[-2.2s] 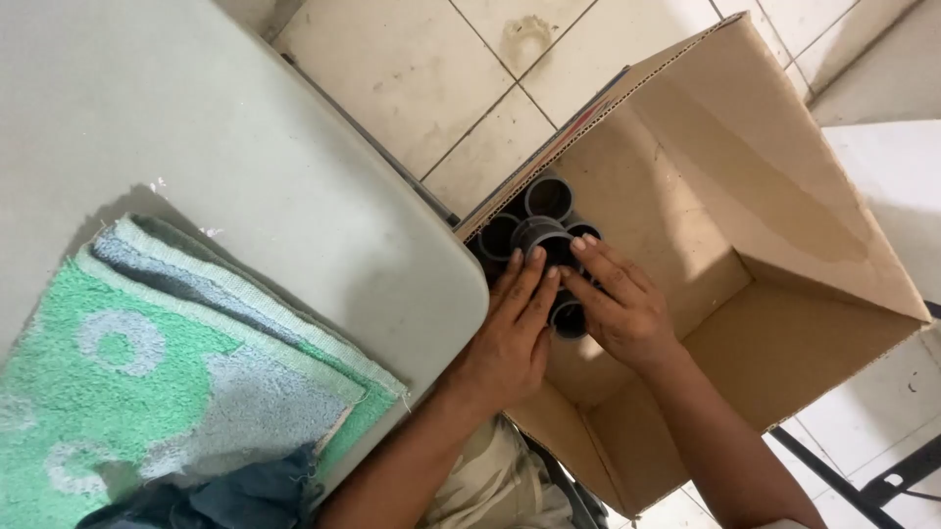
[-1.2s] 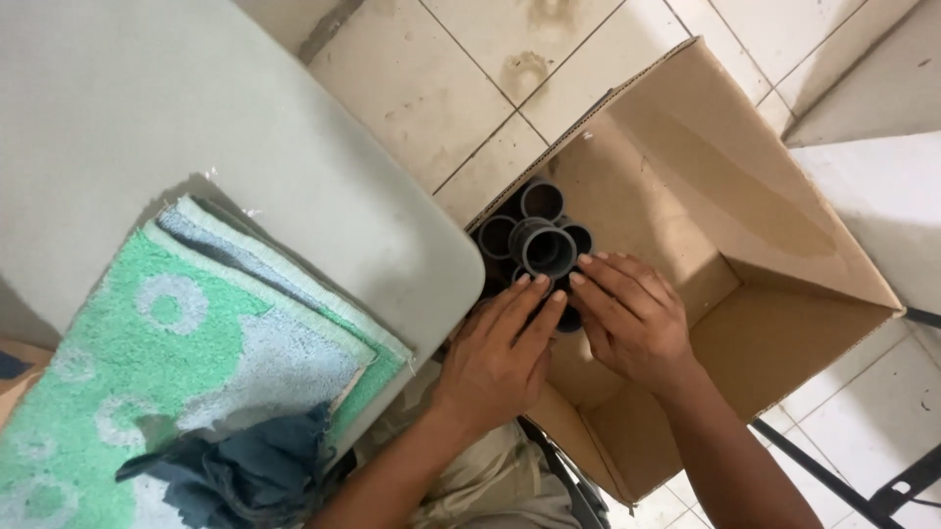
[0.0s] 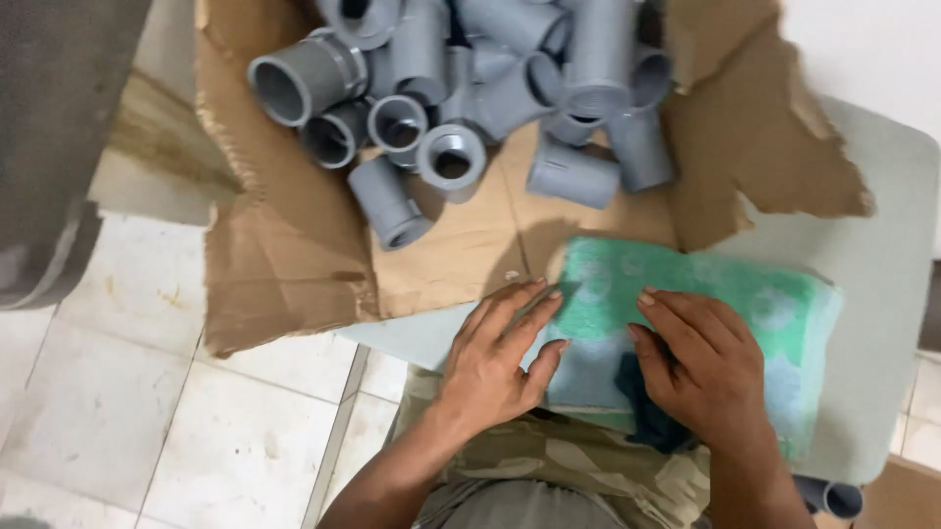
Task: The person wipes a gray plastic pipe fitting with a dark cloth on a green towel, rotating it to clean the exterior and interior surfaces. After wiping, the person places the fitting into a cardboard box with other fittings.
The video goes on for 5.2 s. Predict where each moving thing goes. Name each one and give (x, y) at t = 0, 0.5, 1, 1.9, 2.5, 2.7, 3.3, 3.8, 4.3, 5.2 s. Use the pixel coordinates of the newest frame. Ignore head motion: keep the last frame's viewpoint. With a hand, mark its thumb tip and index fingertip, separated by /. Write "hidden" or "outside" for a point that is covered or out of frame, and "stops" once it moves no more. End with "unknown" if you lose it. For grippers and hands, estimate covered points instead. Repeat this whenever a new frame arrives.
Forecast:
gray plastic pipe fitting: (388, 203) (388, 203) (422, 190) (761, 387) (790, 401) (769, 397) (778, 381) (797, 356) (802, 374) (821, 378)
dark blue cloth: (650, 400) (650, 400) (650, 400) (650, 400) (838, 435) (756, 403) (779, 372) (809, 354) (799, 364) (772, 372)
left hand: (563, 340)/(558, 295) (476, 280)/(427, 215) (487, 292)/(445, 237) (718, 398)/(733, 340) (743, 408)/(772, 357) (732, 403)/(774, 365) (737, 390)/(761, 334) (753, 386)/(803, 310) (749, 375)/(824, 341) (772, 412)/(768, 396)
right hand: (636, 325)/(639, 305) (481, 250)/(478, 217) (473, 248)/(478, 211) (694, 404)/(765, 374) (882, 455)/(886, 441) (770, 409)/(775, 399) (791, 371)/(779, 356) (830, 377)/(808, 340) (838, 362)/(806, 348) (802, 398)/(788, 389)

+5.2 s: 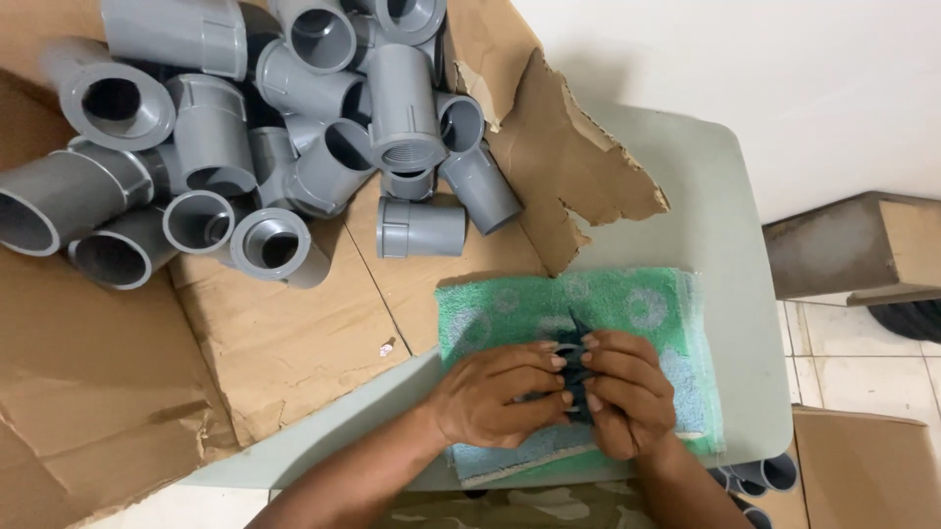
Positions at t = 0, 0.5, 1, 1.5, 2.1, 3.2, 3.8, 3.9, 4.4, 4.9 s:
dark blue cloth: (575, 376) (565, 376) (573, 385) (572, 389) (569, 383) (582, 387) (582, 398) stops
left hand: (572, 416)/(565, 402) (552, 402)/(541, 405) (558, 409)/(562, 406) (549, 405)/(549, 418) (552, 401)/(557, 415) (557, 402)/(572, 392) (566, 415)/(571, 397) (563, 403)/(572, 388) (565, 413)/(568, 396) (571, 409)/(566, 394)
right hand: (597, 391)/(589, 387) (591, 398)/(578, 391) (597, 408)/(583, 399) (588, 420)/(578, 406) (590, 407)/(580, 397) (596, 399)/(583, 389) (596, 406)/(586, 396) (601, 399)/(591, 387) (599, 418)/(593, 395) (598, 423)/(590, 395)

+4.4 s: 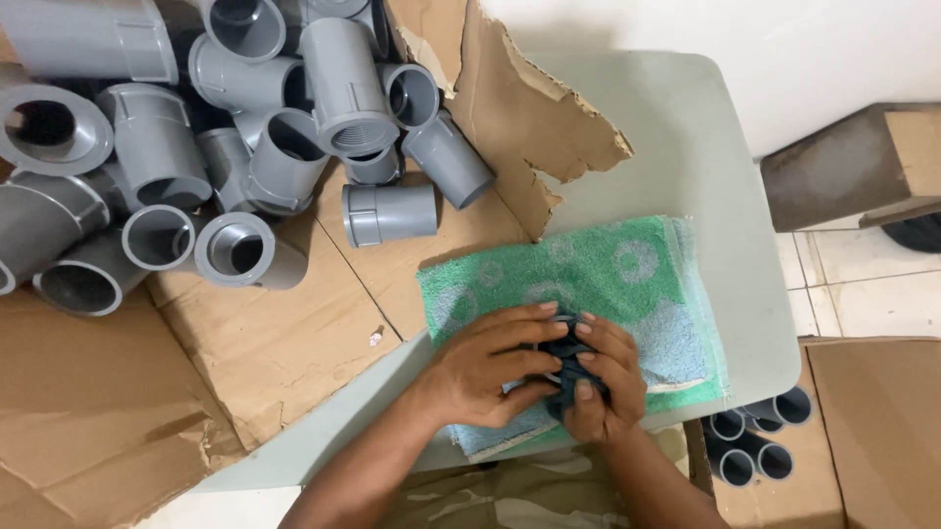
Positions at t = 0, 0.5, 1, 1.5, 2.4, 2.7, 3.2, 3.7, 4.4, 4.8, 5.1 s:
gray plastic pipe fitting: (556, 350) (556, 343) (554, 337) (550, 341) (539, 342) (536, 342) (543, 370) (539, 366) (528, 355) (524, 355) (532, 359)
dark blue cloth: (570, 364) (572, 366) (566, 353) (564, 353) (563, 357) (562, 362) (563, 394) (556, 382) stops
left hand: (555, 385)/(556, 367) (561, 380)/(554, 366) (553, 365)/(556, 345) (544, 365)/(542, 367) (545, 371)/(544, 393) (556, 384)/(533, 401) (558, 413)/(544, 411) (555, 397)/(542, 400) (536, 396)/(533, 393) (525, 383)/(527, 396) (529, 384)/(526, 393)
right hand: (591, 385)/(584, 363) (590, 391)/(581, 363) (571, 400)/(566, 362) (564, 403)/(563, 367) (584, 385)/(574, 350) (581, 397)/(570, 365) (572, 410)/(560, 388) (578, 401)/(549, 368) (580, 394)/(545, 370) (581, 388)/(541, 367) (576, 396)/(534, 367)

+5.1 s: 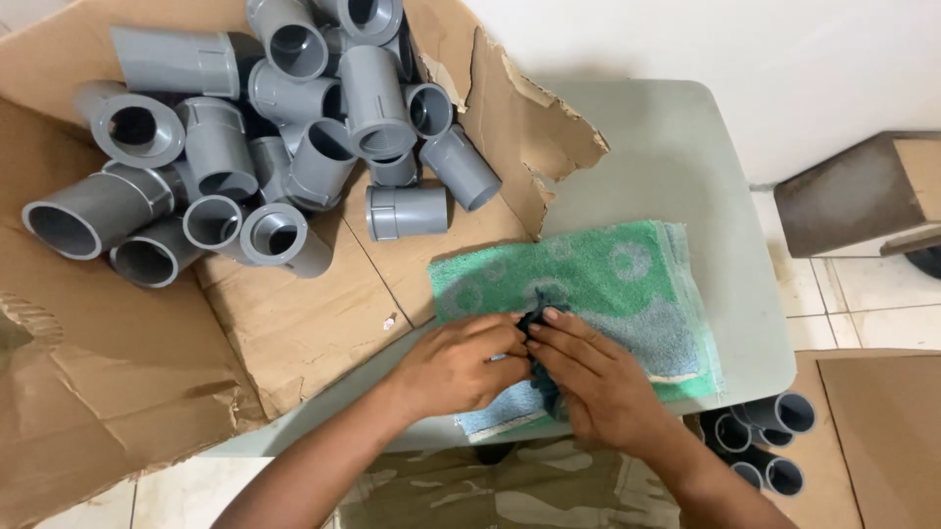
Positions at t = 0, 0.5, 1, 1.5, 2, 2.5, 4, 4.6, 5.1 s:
dark blue cloth: (544, 357) (545, 354) (548, 360) (549, 359) (547, 356) (546, 356) (547, 352) (551, 357) (572, 379)
left hand: (524, 358)/(521, 368) (510, 352)/(518, 370) (518, 355)/(515, 365) (525, 347)/(519, 355) (529, 354)/(528, 359) (519, 355)/(529, 371) (519, 367)/(538, 377) (522, 358)/(532, 369) (548, 376)/(542, 359)
right hand: (567, 372)/(529, 345) (565, 373)/(529, 340) (570, 373)/(529, 347) (563, 362)/(532, 342) (563, 366)/(534, 343) (575, 373)/(535, 346) (564, 375)/(540, 351) (570, 366)/(542, 352) (606, 383)/(595, 367)

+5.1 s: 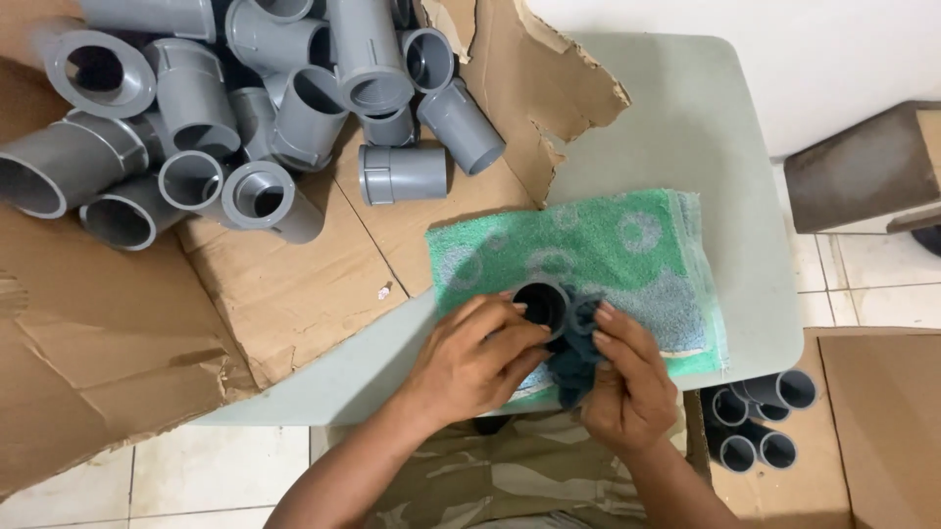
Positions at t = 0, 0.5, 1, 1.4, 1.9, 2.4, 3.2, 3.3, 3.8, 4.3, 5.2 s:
gray plastic pipe fitting: (537, 312) (535, 324) (530, 330) (521, 320) (522, 324) (522, 329) (528, 333) (535, 333) (539, 330) (538, 328) (544, 335)
dark blue cloth: (575, 353) (565, 342) (584, 315) (568, 318) (573, 322) (575, 322) (577, 326) (576, 332) (591, 333) stops
left hand: (550, 350)/(544, 332) (538, 353)/(557, 293) (530, 354)/(524, 306) (519, 345)/(510, 307) (521, 346)/(513, 310) (518, 350)/(516, 342) (502, 361)/(502, 350) (499, 358)/(498, 354) (517, 362)/(519, 358) (538, 353)/(532, 328) (535, 362)/(535, 338)
right hand: (611, 357)/(599, 341) (583, 332)/(580, 295) (590, 337)/(571, 297) (548, 346)/(550, 319) (532, 365)/(538, 320) (541, 352)/(522, 322) (535, 358)/(513, 318) (517, 366)/(492, 328) (577, 366)/(560, 349) (558, 374)/(566, 334) (578, 348)/(575, 325)

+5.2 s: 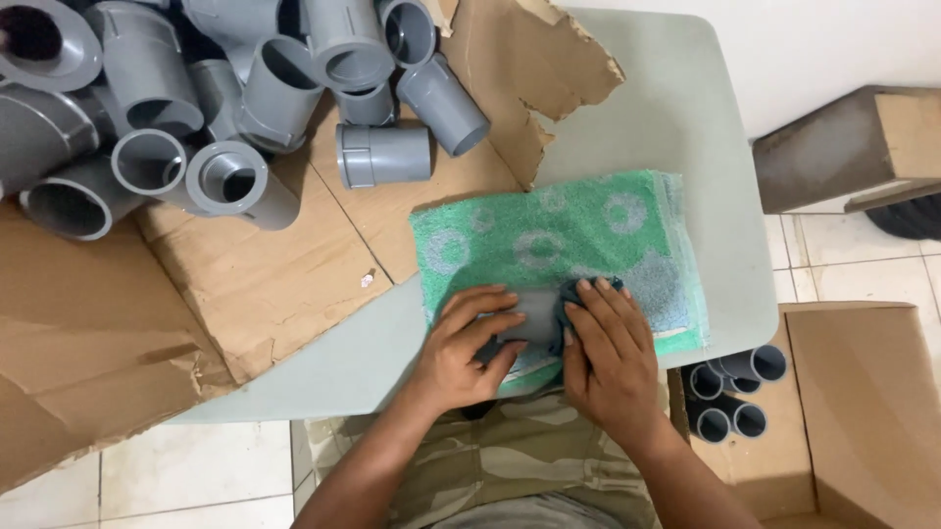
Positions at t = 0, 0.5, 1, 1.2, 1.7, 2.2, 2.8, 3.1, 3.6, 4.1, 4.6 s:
dark blue cloth: (585, 309) (582, 311) (586, 309) (591, 308) (609, 324) (604, 321) (593, 319) (597, 318) (574, 323) (612, 328) (605, 325)
left hand: (524, 343)/(524, 319) (493, 338)/(488, 283) (524, 343)/(527, 314) (535, 341)/(531, 309) (537, 339)/(540, 302) (539, 354)/(531, 317) (533, 355)/(533, 323) (523, 349)/(517, 298) (525, 352)/(515, 298) (529, 352)/(522, 308) (522, 364)/(500, 285)
right hand: (568, 328)/(564, 305) (513, 350)/(486, 318) (560, 333)/(558, 298) (549, 336)/(552, 298) (561, 365)/(563, 333) (553, 353)/(550, 321) (568, 324)/(563, 304) (543, 353)/(550, 306) (562, 315)/(559, 280) (561, 378)/(551, 346) (530, 371)/(503, 321)

